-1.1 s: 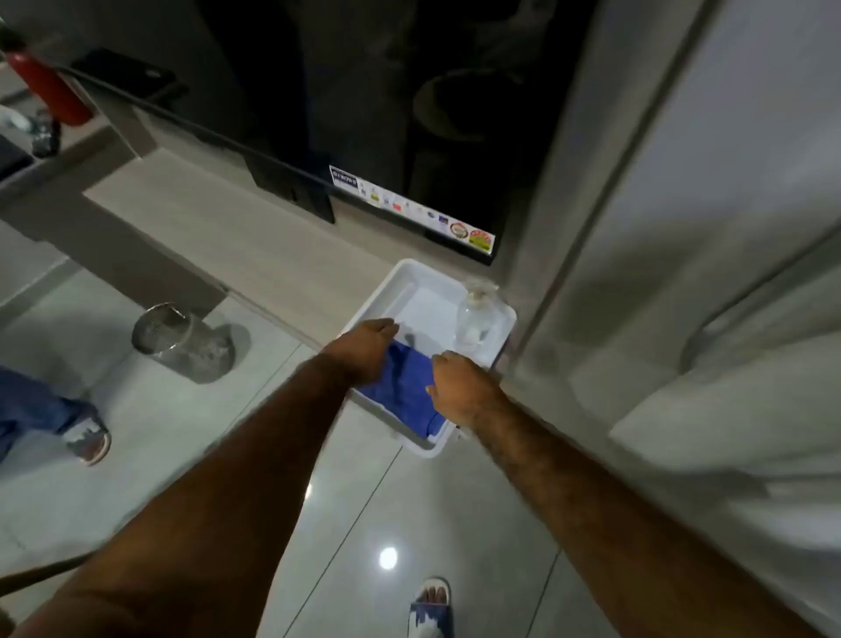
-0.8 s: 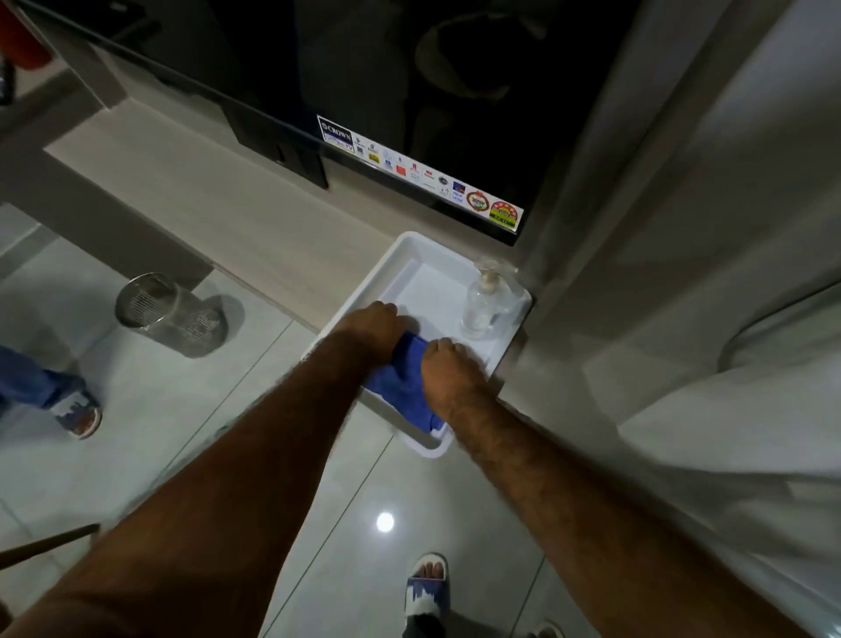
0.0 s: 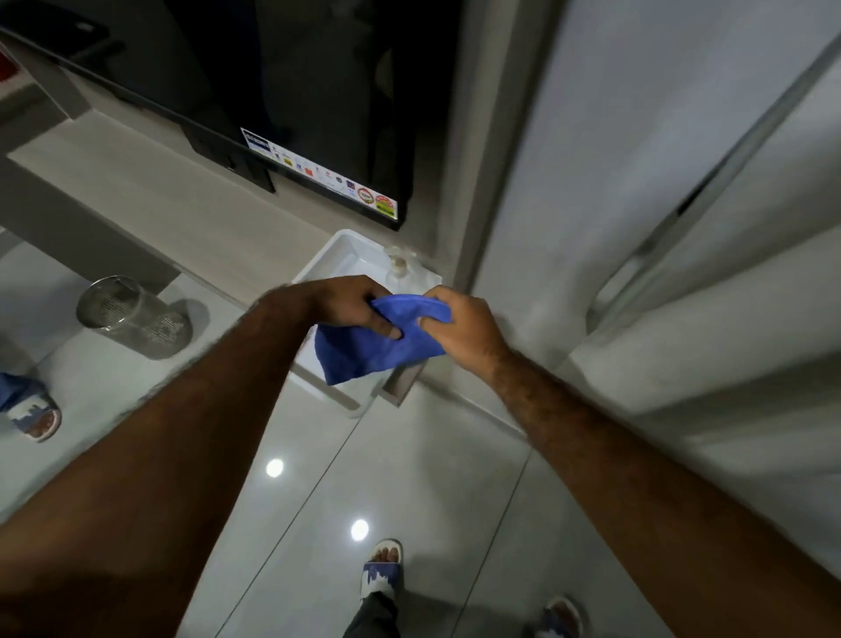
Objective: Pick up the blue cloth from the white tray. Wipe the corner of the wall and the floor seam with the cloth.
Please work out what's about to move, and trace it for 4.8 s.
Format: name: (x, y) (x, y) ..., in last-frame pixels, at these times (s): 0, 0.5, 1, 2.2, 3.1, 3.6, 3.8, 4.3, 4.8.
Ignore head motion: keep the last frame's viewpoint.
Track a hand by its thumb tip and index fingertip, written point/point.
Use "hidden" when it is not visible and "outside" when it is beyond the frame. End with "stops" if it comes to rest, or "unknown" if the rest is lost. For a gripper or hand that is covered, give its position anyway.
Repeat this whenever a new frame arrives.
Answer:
blue cloth: (378, 342) (507, 467) (465, 490) (492, 427) (514, 437) (488, 421) (513, 437) (479, 419) (500, 462)
left hand: (398, 337)/(396, 329) (507, 454)/(510, 455) (459, 486)/(467, 484) (492, 430)/(489, 425) (517, 443)/(515, 437) (496, 428)/(490, 421) (516, 442)/(516, 437) (483, 422)/(479, 415) (500, 458)/(506, 455)
right hand: (428, 324)/(426, 311) (536, 437)/(534, 422) (523, 498)/(526, 477) (541, 478)/(552, 461) (541, 476)/(551, 459) (539, 477)/(549, 458) (537, 475)/(548, 457) (534, 478)/(544, 458) (517, 453)/(510, 445)

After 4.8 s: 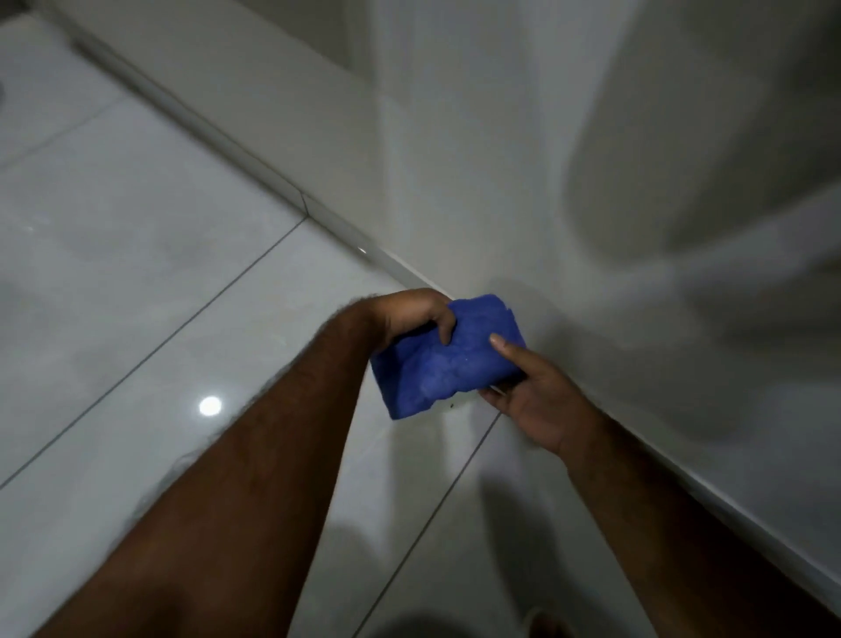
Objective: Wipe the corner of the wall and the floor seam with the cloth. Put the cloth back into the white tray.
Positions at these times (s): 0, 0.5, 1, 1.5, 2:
blue cloth: (447, 358) outside hidden hidden hidden
left hand: (448, 345)/(462, 345) outside/(313, 30) unknown
right hand: (489, 339)/(477, 331) outside unknown

